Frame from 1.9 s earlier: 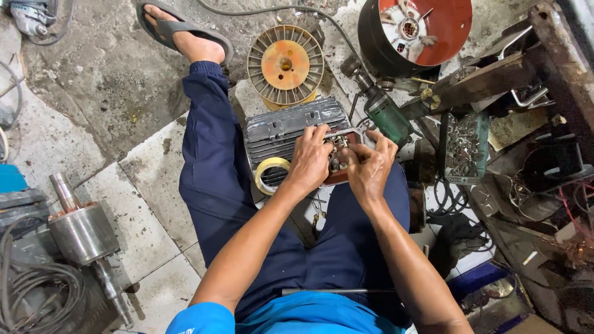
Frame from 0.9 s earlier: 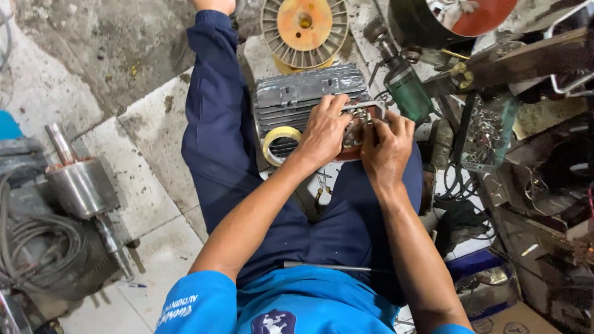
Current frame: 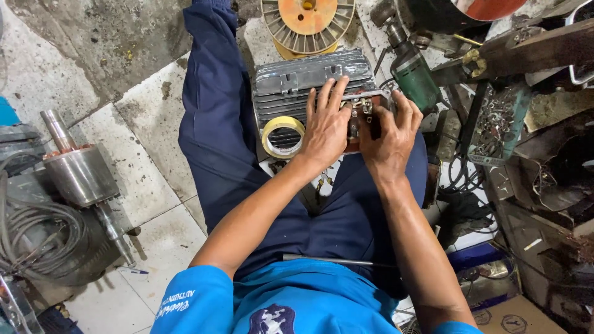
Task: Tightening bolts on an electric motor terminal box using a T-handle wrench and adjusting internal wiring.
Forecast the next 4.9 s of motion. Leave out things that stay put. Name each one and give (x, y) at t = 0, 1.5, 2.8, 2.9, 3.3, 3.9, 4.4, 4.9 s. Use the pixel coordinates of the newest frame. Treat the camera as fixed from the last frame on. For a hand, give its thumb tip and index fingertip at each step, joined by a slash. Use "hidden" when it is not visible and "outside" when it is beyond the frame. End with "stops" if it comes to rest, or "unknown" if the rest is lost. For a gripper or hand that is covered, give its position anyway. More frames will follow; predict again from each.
right hand: (362, 116)/(375, 109) (370, 111)/(376, 104) (357, 118)/(361, 106) (355, 118)/(360, 105) (353, 118)/(362, 104) (361, 112)/(367, 100) (371, 107)/(373, 105) (363, 110)/(366, 102)

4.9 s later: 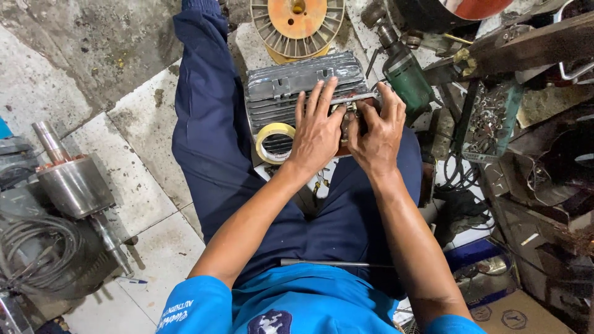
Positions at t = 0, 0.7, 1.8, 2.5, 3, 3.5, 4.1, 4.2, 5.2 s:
left hand: (337, 120)/(344, 109) (333, 120)/(341, 108) (331, 120)/(347, 110) (333, 120)/(337, 118) (334, 124)/(342, 115) (337, 123)/(342, 120) (337, 119)/(340, 112) (337, 120)/(340, 112) (342, 123)/(345, 122)
right hand: (354, 112)/(357, 103) (362, 112)/(363, 109) (366, 120)/(368, 110) (368, 108)/(373, 107) (367, 119)/(368, 114) (373, 117)/(369, 107) (375, 120)/(371, 122) (371, 123)/(370, 125) (371, 118)/(373, 116)

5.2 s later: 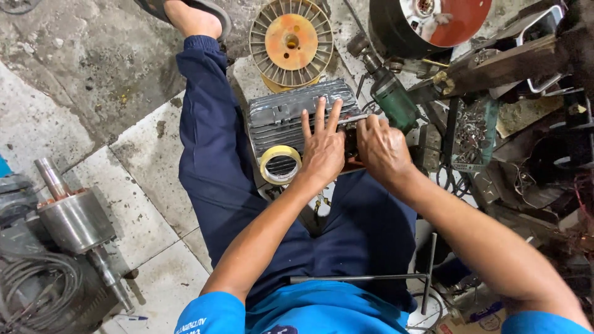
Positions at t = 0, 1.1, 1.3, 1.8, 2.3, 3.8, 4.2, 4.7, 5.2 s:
right hand: (365, 133)/(366, 132) (353, 157)/(360, 146) (365, 143)/(370, 136) (356, 150)/(367, 139) (369, 146)/(371, 144) (352, 140)/(362, 125) (356, 138)/(357, 130) (351, 148)/(350, 138) (343, 148)/(336, 143)

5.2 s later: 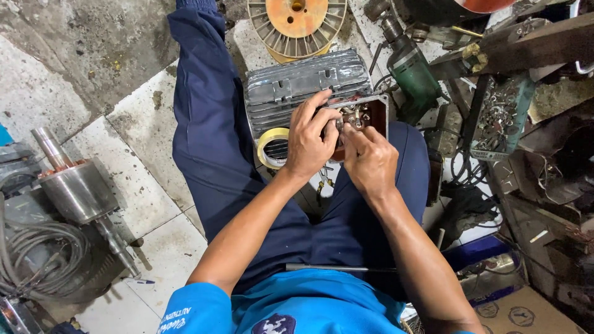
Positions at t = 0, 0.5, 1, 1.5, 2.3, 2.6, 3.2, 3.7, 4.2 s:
right hand: (349, 135)/(342, 129) (356, 124)/(358, 120) (361, 124)/(360, 119) (358, 123)/(356, 119) (361, 122)/(361, 120) (362, 124)/(363, 116) (357, 126)/(355, 116) (353, 131)/(360, 109) (349, 126)/(371, 102)

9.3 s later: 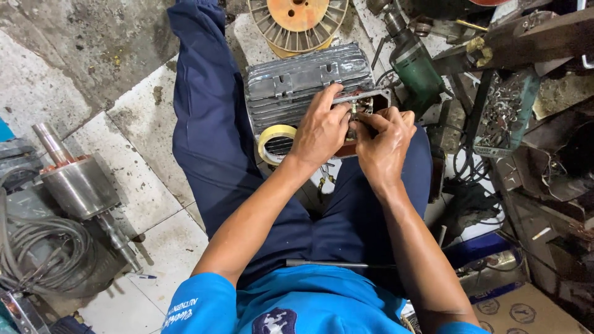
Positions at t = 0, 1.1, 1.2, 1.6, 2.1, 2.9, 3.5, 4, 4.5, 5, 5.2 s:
left hand: (347, 113)/(349, 107) (342, 111)/(357, 108) (343, 114)/(354, 108) (343, 111)/(345, 109) (345, 110)/(347, 109) (342, 117)/(343, 114) (345, 116)/(341, 101) (348, 112)/(348, 84) (349, 110)/(348, 88) (347, 111)/(351, 86) (340, 114)/(351, 84)

